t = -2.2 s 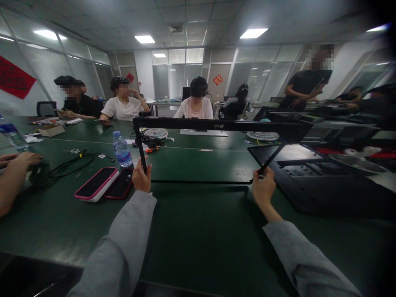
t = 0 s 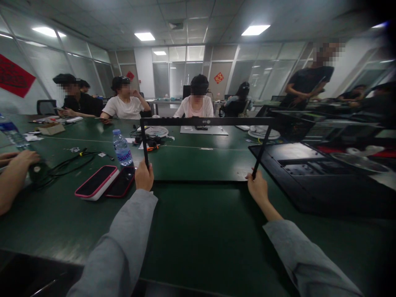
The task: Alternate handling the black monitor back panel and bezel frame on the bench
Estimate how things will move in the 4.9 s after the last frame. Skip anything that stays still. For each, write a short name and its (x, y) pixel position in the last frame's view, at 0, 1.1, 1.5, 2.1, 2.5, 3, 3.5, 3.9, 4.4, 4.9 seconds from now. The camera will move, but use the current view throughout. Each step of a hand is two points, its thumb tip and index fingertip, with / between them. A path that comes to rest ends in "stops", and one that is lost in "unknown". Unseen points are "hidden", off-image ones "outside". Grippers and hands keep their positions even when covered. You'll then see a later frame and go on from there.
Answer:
black monitor bezel frame: (204, 152) (196, 172) (197, 172) (201, 156) (206, 154) (198, 164) (196, 172) stops
left hand: (151, 164)/(148, 159) (154, 174)/(153, 173) (154, 174)/(152, 173) (151, 166)/(150, 159) (149, 164)/(146, 158) (152, 167)/(152, 164) (153, 173)/(153, 172) stops
right hand: (249, 174)/(251, 169) (246, 180)/(246, 177) (246, 180)/(246, 177) (254, 173)/(254, 168) (256, 170)/(257, 167) (249, 175)/(248, 170) (246, 180)/(245, 177) stops

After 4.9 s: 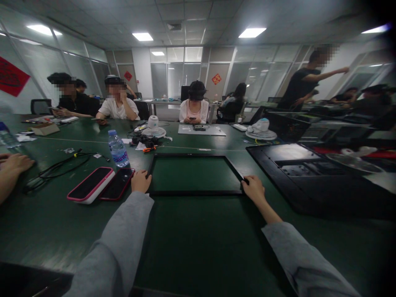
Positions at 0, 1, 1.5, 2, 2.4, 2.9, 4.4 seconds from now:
black monitor bezel frame: (194, 174) (194, 174) (194, 174) (197, 158) (201, 155) (197, 155) (195, 172)
left hand: (150, 175)/(150, 174) (150, 175)/(149, 172) (150, 175)/(149, 173) (147, 165)/(145, 158) (144, 166)/(137, 158) (144, 165)/(139, 158) (150, 175)/(150, 172)
right hand: (243, 181)/(242, 178) (243, 180)/(243, 177) (243, 181)/(243, 178) (248, 174)/(250, 169) (249, 173)/(252, 169) (245, 175)/(245, 171) (244, 179)/(245, 175)

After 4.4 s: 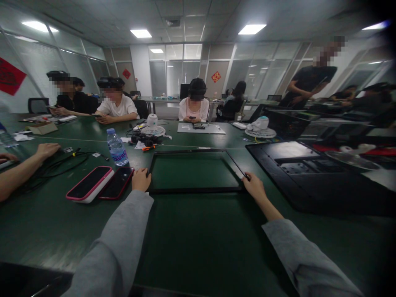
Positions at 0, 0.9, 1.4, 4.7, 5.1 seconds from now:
black monitor bezel frame: (194, 171) (193, 172) (193, 172) (187, 115) (193, 119)
black monitor back panel: (308, 172) (308, 172) (308, 172) (290, 168) (237, 162)
left hand: (150, 173)/(149, 170) (151, 173)/(149, 171) (150, 172)/(146, 167) (156, 162)/(155, 164) (159, 164)/(156, 165)
right hand: (243, 177)/(244, 173) (244, 179)/(242, 176) (243, 179)/(243, 175) (272, 182)/(297, 179) (246, 183)/(269, 175)

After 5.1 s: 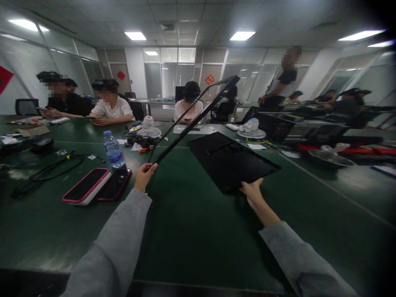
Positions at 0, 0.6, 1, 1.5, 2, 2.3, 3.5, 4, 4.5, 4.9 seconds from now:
black monitor bezel frame: (189, 121) (198, 140) (198, 156) (196, 162) (195, 164) (196, 167) (192, 164) stops
black monitor back panel: (230, 161) (196, 166) (195, 164) (195, 164) (195, 164) (196, 167) (192, 164) stops
left hand: (157, 164)/(154, 166) (161, 169)/(156, 168) (168, 178)/(162, 174) (166, 182)/(162, 178) (167, 183)/(164, 179) (156, 172)/(153, 164) (149, 170)/(146, 168) stops
right hand: (239, 181)/(260, 173) (243, 172)/(244, 168) (265, 164)/(250, 168) (243, 178)/(243, 165) (242, 179)/(242, 168) (241, 178)/(243, 170) (238, 175)/(237, 167) (237, 175)/(238, 167) stops

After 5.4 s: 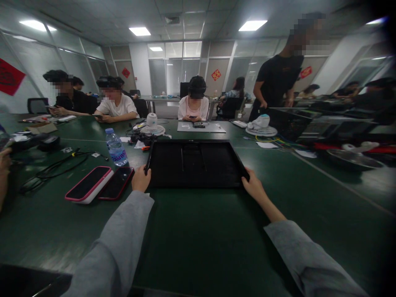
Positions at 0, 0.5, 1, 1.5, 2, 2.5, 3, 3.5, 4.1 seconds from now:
left hand: (149, 169)/(147, 165) (149, 169)/(147, 165) (149, 170)/(147, 166) (149, 170)/(147, 166) (149, 170)/(147, 166) (149, 169)/(147, 165) (149, 169)/(147, 166) (119, 169)/(111, 165) (145, 168)/(142, 165)

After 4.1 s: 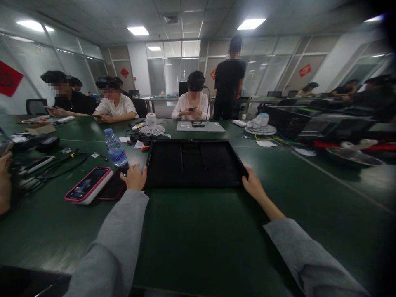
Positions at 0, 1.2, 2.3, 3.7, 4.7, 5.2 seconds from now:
black monitor bezel frame: (194, 163) (196, 154) (198, 149) (194, 159) (194, 163) (194, 163)
left hand: (145, 167)/(141, 165) (145, 163)/(145, 159) (144, 162)/(141, 157) (147, 167)/(148, 165) (147, 169)/(149, 168) (148, 169)/(148, 168)
right hand: (243, 176)/(242, 165) (249, 171)/(251, 161) (253, 170)/(258, 159) (244, 171)/(246, 165) (244, 173)/(243, 167) (244, 173)/(243, 168)

